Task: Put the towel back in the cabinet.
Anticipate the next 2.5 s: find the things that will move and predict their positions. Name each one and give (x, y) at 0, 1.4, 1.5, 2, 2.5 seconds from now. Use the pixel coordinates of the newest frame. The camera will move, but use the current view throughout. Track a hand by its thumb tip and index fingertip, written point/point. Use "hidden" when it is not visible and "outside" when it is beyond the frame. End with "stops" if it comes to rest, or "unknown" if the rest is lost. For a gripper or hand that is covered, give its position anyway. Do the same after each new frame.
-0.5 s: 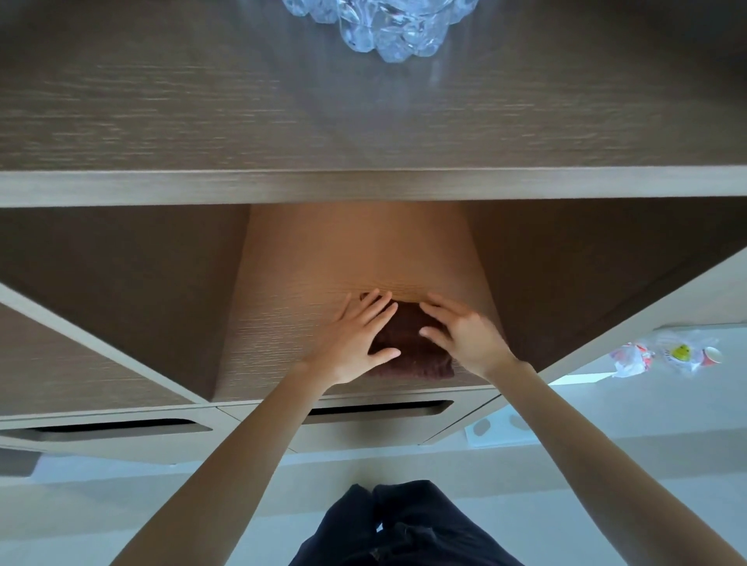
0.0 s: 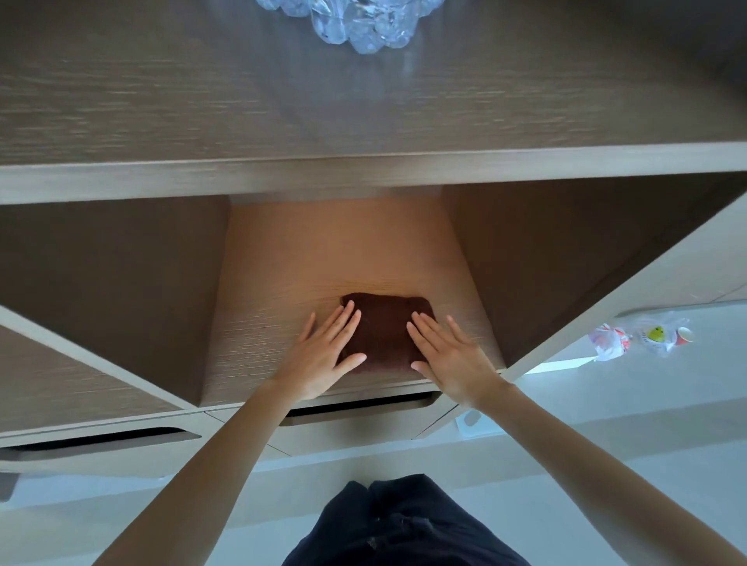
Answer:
folded dark brown towel: (386, 331) (423, 308) (425, 299) (422, 244) (418, 213)
left hand: (364, 354)/(357, 308) (417, 362)/(414, 327) (419, 351)/(416, 315) (412, 281)/(413, 253) (409, 250)/(412, 222)
right hand: (414, 359)/(412, 324) (437, 363)/(443, 332) (437, 347)/(443, 318) (431, 268)/(438, 243) (423, 237)/(432, 215)

